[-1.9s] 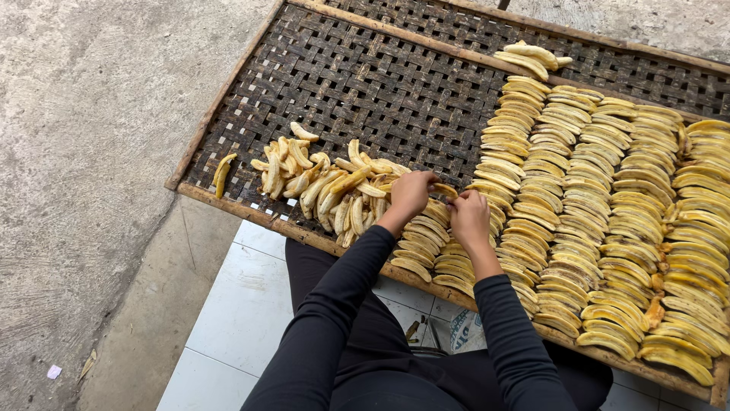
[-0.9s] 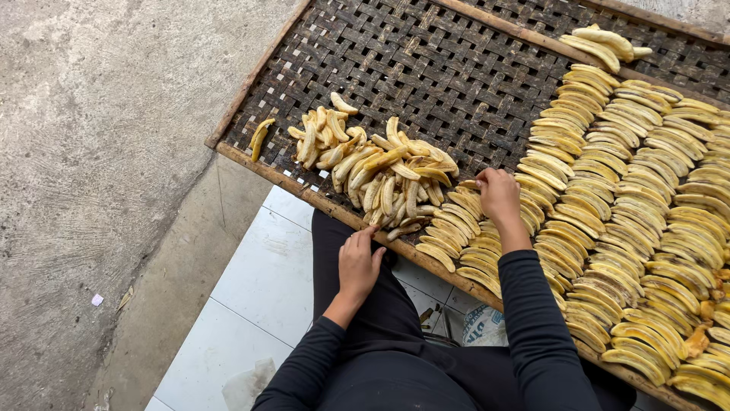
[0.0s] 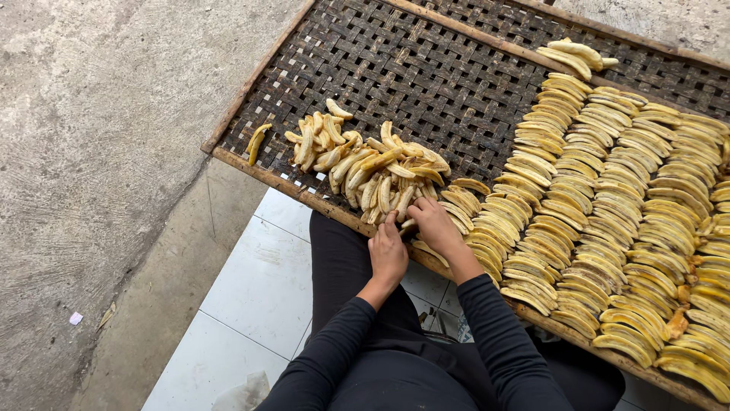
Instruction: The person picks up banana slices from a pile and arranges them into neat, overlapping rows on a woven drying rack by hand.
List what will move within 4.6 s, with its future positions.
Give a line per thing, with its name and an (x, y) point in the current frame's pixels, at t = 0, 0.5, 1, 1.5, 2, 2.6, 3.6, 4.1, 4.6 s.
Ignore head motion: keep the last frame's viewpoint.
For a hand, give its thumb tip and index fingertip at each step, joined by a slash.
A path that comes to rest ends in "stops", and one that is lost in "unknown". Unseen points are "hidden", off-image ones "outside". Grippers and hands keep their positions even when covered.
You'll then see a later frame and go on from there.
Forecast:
short yellow banana slice: hidden (474, 205) (475, 254) (516, 274) (694, 365) (687, 356) (687, 356) (698, 368) (698, 368)
thin dark banana slice: (402, 225) (402, 226) (443, 269) (452, 257) (459, 253) (461, 258) (465, 261) (466, 264) (453, 254)
thin pale banana slice: hidden hidden hidden (459, 257) (465, 254) (467, 259) (475, 262) (483, 271) (473, 265)
left hand: (396, 238)/(392, 210) (402, 242)/(409, 214) (450, 255)/(462, 253) (461, 269)/(465, 259) (465, 266)/(471, 256) (466, 269)/(471, 259) (470, 270)/(475, 256) (476, 280)/(480, 261) (465, 267)/(467, 251)
right hand: (420, 224)/(412, 215) (460, 205)/(461, 200) (460, 258)/(464, 253) (507, 272)/(502, 264) (685, 364)/(695, 366) (684, 351)/(701, 357) (684, 355)/(705, 365) (635, 319)/(653, 323) (477, 267)/(477, 261)

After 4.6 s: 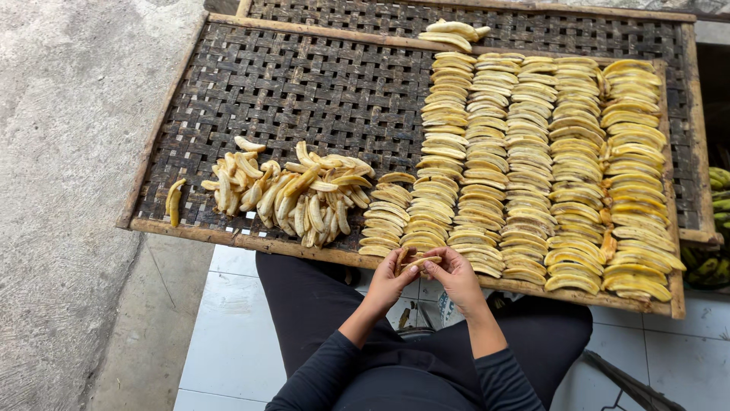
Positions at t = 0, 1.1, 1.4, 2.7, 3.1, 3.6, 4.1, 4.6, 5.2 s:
thin dark banana slice: (400, 260) hidden hidden (193, 212) stops
thin pale banana slice: (424, 261) (401, 177) (397, 179) hidden hidden hidden hidden hidden hidden
handful of banana slices: hidden hidden hidden (301, 215) (317, 191) (309, 185) (295, 218) (307, 221) (349, 205)
left hand: (417, 267)/(416, 250) (195, 206)/(166, 194) (205, 192)/(181, 183) (310, 210)/(304, 196) (307, 189)/(315, 175) (306, 186)/(306, 167) (272, 205)/(273, 191) (289, 206)/(290, 193) (341, 196)/(342, 189)
right hand: (428, 263)/(427, 256) (398, 178)/(403, 176) (398, 179)/(402, 178) (355, 196)/(350, 182) (348, 189)/(348, 181) (355, 209)/(350, 190) (359, 193)/(357, 184) (351, 193)/(352, 182) (353, 193)/(344, 182)

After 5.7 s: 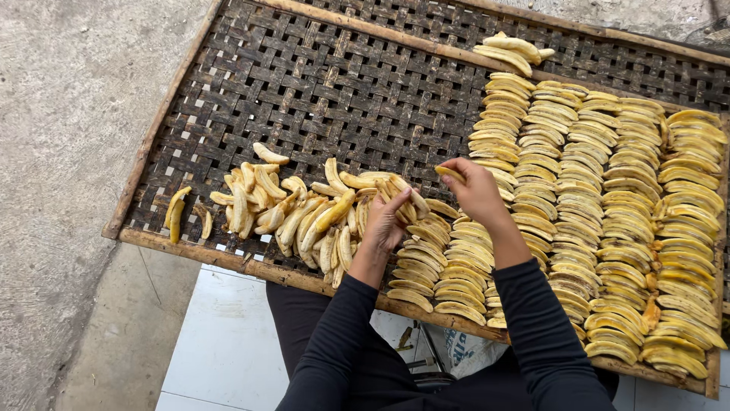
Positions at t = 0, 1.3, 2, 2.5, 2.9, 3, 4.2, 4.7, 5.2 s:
handful of banana slices: (403, 200) (415, 201) (407, 194) (412, 196) (411, 199) (410, 201) (414, 200) (448, 147) (452, 154)
golden banana slice: hidden hidden (424, 188) (446, 171) (448, 165) hidden hidden hidden hidden
pale curved banana slice: hidden hidden hidden hidden (424, 195) (426, 194) (445, 158) stops
left hand: (407, 191)/(401, 183) (410, 194)/(407, 181) (416, 196)/(408, 181) (414, 196)/(412, 183) (411, 194)/(408, 184) (407, 194)/(404, 183) (389, 195)/(403, 183) (372, 194)/(372, 172) (355, 198)/(349, 184)
right hand: (445, 180)/(442, 172) (446, 176)/(448, 173) (424, 201)/(419, 192) (446, 169)/(449, 165) (419, 196)/(412, 185) (422, 189)/(421, 181) (424, 200)/(423, 182) (451, 154)/(444, 147) (394, 191)/(392, 180)

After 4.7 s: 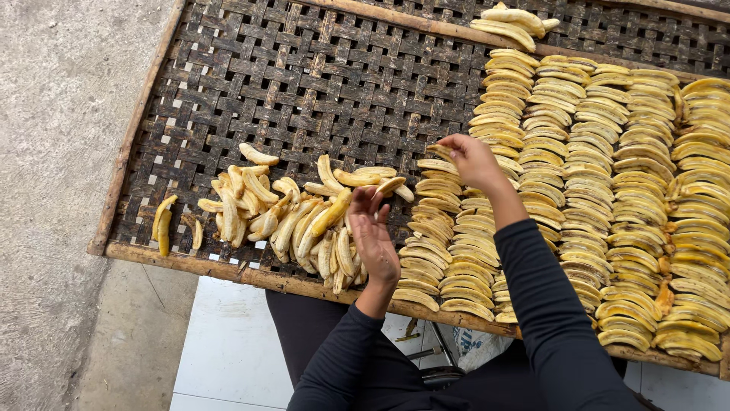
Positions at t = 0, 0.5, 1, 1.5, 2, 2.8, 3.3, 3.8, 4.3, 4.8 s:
brown-edged banana slice: (390, 185) (378, 198) (445, 151) (441, 155) hidden hidden hidden hidden hidden hidden
pale banana slice: (404, 192) (404, 192) (404, 192) (390, 202) (422, 152) (426, 107) (437, 132) (460, 132) hidden hidden
thick yellow banana slice: hidden hidden hidden hidden hidden hidden hidden (337, 160) (365, 129) (378, 116)
long banana slice: hidden hidden hidden hidden hidden hidden hidden hidden (388, 138) (399, 126)
tan banana slice: hidden hidden hidden hidden hidden hidden hidden (385, 170) (409, 142) (440, 124)
left hand: (364, 214)/(362, 188) (347, 219)/(339, 204) (349, 217)/(343, 202) (361, 211)/(347, 196) (422, 160)/(423, 148) (416, 101)/(418, 97) (374, 205)/(370, 162) (374, 168)/(374, 156) (385, 129)/(383, 131) (400, 120)/(391, 118)
right hand: (446, 155)/(438, 147) (388, 201)/(385, 190) (450, 149)/(449, 143) (398, 209)/(393, 197) (420, 168)/(410, 136) (437, 122)/(434, 113) (433, 140)/(437, 130) (395, 179)/(391, 160) (400, 138)/(394, 140) (440, 125)/(441, 119)

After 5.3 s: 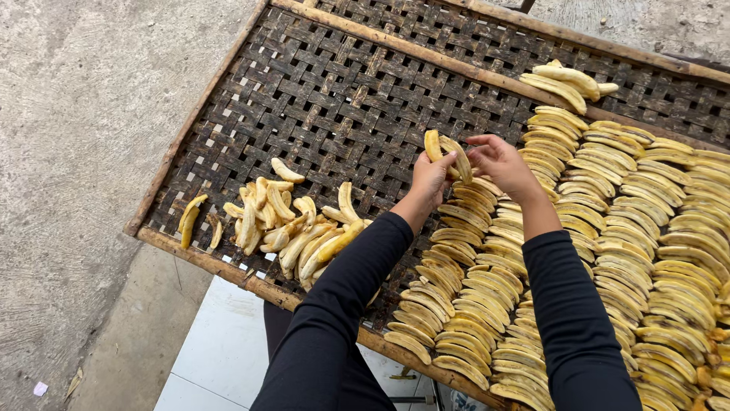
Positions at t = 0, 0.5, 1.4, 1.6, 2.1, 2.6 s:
thick yellow banana slice: (432, 145) (447, 141) (506, 126) (501, 133) stops
long banana slice: (457, 156) (476, 160) (494, 147) hidden hidden hidden
left hand: (454, 151)/(448, 147) (448, 139)/(452, 139) (497, 124)/(502, 113) (497, 127)/(498, 122) (350, 216)/(341, 190) (363, 283)/(345, 257)
right hand: (469, 156)/(468, 149) (484, 159)/(487, 155) (518, 139)/(521, 134) (533, 139)/(536, 134) (404, 240)/(409, 221) (391, 256)/(397, 244)

